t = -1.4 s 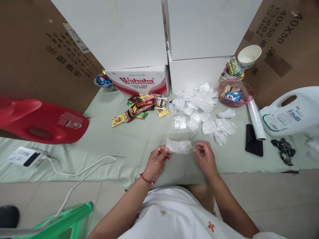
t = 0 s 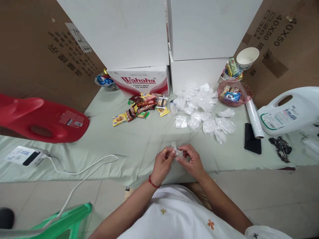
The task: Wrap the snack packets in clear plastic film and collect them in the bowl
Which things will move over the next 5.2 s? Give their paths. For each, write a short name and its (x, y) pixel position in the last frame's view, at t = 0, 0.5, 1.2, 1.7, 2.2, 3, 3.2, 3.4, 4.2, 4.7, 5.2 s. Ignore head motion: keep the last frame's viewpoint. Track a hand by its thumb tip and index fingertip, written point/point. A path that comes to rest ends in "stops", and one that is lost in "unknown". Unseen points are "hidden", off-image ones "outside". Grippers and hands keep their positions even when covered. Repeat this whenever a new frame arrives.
clear plastic film sheet: (176, 151) (177, 151) (183, 150) (181, 155) (182, 158) (182, 152) (185, 153) (183, 153) (175, 149) (181, 147) (182, 147)
left hand: (176, 150)/(175, 155) (179, 153)/(177, 160) (175, 146)/(172, 152) (167, 143)/(171, 144) (172, 149)/(165, 147) (185, 148)/(181, 154) (179, 147)/(175, 152) (162, 147)/(159, 151) (190, 174)/(183, 165) (182, 147)/(182, 152) (180, 144)/(180, 150)
right hand: (176, 156)/(176, 152) (182, 150)/(181, 153) (194, 144)/(186, 144) (190, 147)/(191, 149) (197, 146)/(196, 149) (188, 152)/(187, 155) (195, 146)/(194, 148) (204, 144)/(204, 145) (199, 140)/(200, 142) (203, 141)/(204, 138) (184, 151)/(185, 151)

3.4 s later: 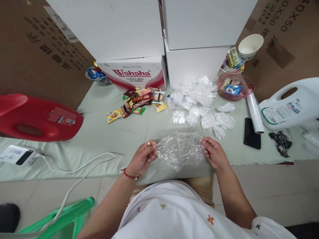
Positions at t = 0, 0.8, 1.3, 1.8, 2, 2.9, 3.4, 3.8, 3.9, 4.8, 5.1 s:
clear plastic film sheet: (180, 150) (172, 147) (179, 144) (180, 144) (180, 145) (172, 145) (175, 145) (179, 144) (179, 143) (187, 156) (178, 144)
left hand: (158, 145)/(156, 149) (188, 172)/(180, 163) (179, 144)/(179, 149) (177, 142)/(178, 147) (176, 142)/(178, 144) (184, 152)/(185, 153) (183, 155)/(190, 149) (182, 150)/(183, 149) (184, 148)/(184, 149) (171, 143)/(167, 144) (154, 144)/(151, 145)
right hand: (202, 141)/(202, 142) (197, 136)/(198, 139) (202, 137)/(203, 134) (181, 149)/(183, 149) (184, 145)/(186, 147) (183, 144)/(184, 144) (193, 141)/(194, 141) (202, 141)/(200, 144) (202, 142)/(200, 144) (210, 138)/(208, 141) (202, 133)/(201, 132)

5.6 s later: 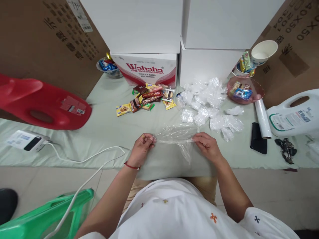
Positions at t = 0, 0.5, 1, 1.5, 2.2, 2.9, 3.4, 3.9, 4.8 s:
clear plastic film sheet: (175, 138) (177, 140) (173, 147) (173, 149) (169, 149) (169, 149) (169, 149) (169, 149) (166, 151)
roll of plastic film: (262, 118) (262, 118) (262, 118) (262, 118) (262, 118) (264, 122) (268, 117) (260, 116) (250, 115)
black smartphone: (259, 139) (259, 139) (259, 139) (259, 139) (259, 139) (265, 143) (268, 146) stops
left hand: (155, 138)/(152, 138) (158, 152)/(165, 157) (133, 158)/(137, 164) (159, 145)/(161, 133) (156, 146)/(157, 135) (155, 146)/(157, 136) (155, 146)/(156, 135) (155, 146)/(157, 136) (151, 148)/(154, 136)
right hand: (195, 142)/(189, 141) (197, 145)/(190, 145) (201, 150)/(194, 154) (215, 155)/(210, 161) (249, 134)/(264, 140) (259, 143)/(275, 144) (273, 134)/(281, 135) (260, 130)/(262, 133) (184, 143)/(180, 136)

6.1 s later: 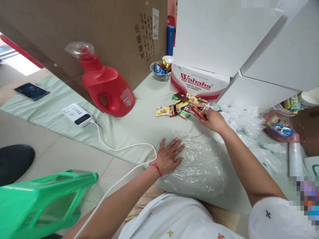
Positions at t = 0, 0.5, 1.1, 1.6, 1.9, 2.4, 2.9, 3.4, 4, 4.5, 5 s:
long red snack bar: (199, 114) (194, 159) (197, 161) (197, 161) (197, 161) (197, 161) (197, 161) (197, 161) (197, 161) (197, 161) (198, 158)
dark brown snack packet: hidden (191, 110) (188, 109) (191, 113) (189, 118) stops
pink snack packet: hidden (199, 106) (199, 106) (199, 106) (199, 105) (199, 106) (199, 106) (196, 109) (200, 121) stops
white and brown snack packet: (211, 112) (211, 112) (211, 112) (211, 112) (211, 112) (211, 112) (211, 112) (212, 114) (213, 116) (220, 121) (220, 121)
left hand: (182, 158)/(186, 146) (179, 154)/(185, 143) (180, 155)/(184, 143) (179, 154)/(184, 143) (180, 154)/(184, 143) (180, 154)/(184, 143) (180, 154)/(184, 143) (180, 154)/(184, 143) (180, 154)/(184, 143) (176, 150)/(180, 141) (195, 161)/(199, 157)
right hand: (200, 120)/(201, 119) (199, 166)/(197, 159) (191, 112)/(190, 109) (194, 118)/(195, 112) (200, 112)/(204, 106) (233, 121)/(232, 118) (225, 121)/(224, 122) (201, 112)/(199, 109) (216, 123)/(215, 121) (229, 189)/(224, 187) (214, 191)/(209, 184)

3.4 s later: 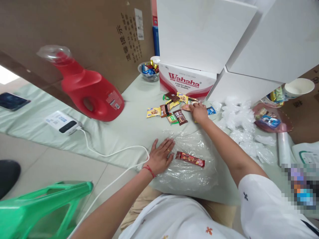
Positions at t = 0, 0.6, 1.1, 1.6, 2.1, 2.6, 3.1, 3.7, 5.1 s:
clear plastic film sheet: (190, 162) (190, 162) (190, 162) (188, 160) (191, 162) (193, 163) (190, 151) (187, 148) (196, 155)
pink snack packet: (187, 108) (191, 119) stops
white and brown snack packet: (201, 111) (203, 113) (209, 117) stops
left hand: (173, 154)/(177, 142) (173, 153)/(177, 142) (168, 150)/(172, 141) (189, 159)/(193, 154) (185, 159)/(191, 152) (177, 177)/(184, 161) (167, 163)/(169, 165) (184, 160)/(190, 158) (182, 153)/(185, 150)
right hand: (192, 110)/(190, 107) (206, 120)/(206, 117) (222, 182)/(218, 181) (209, 187)/(204, 180) (210, 187)/(204, 181) (216, 188)/(210, 186) (214, 157)/(210, 157) (191, 137)/(190, 132) (193, 166)/(186, 165)

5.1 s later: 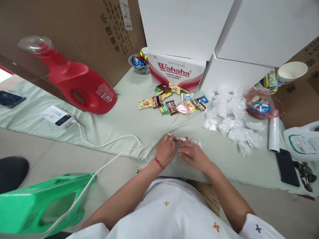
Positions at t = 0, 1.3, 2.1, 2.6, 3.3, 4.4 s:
clear plastic film sheet: (183, 139) (193, 142) (246, 112) (274, 97) (277, 101) (277, 101)
long red snack bar: (181, 139) (192, 142) (245, 113) (273, 97) (277, 101) (277, 101)
clear plastic film sheet: (210, 124) (210, 124) (210, 124) (210, 124) (202, 130) (195, 142)
left hand: (172, 140)/(176, 138) (185, 151)/(186, 141) (182, 144)/(177, 144) (167, 154)/(162, 154) (184, 141)/(183, 142) (200, 143)/(195, 140)
right hand: (181, 151)/(175, 150) (194, 139)/(192, 134) unknown

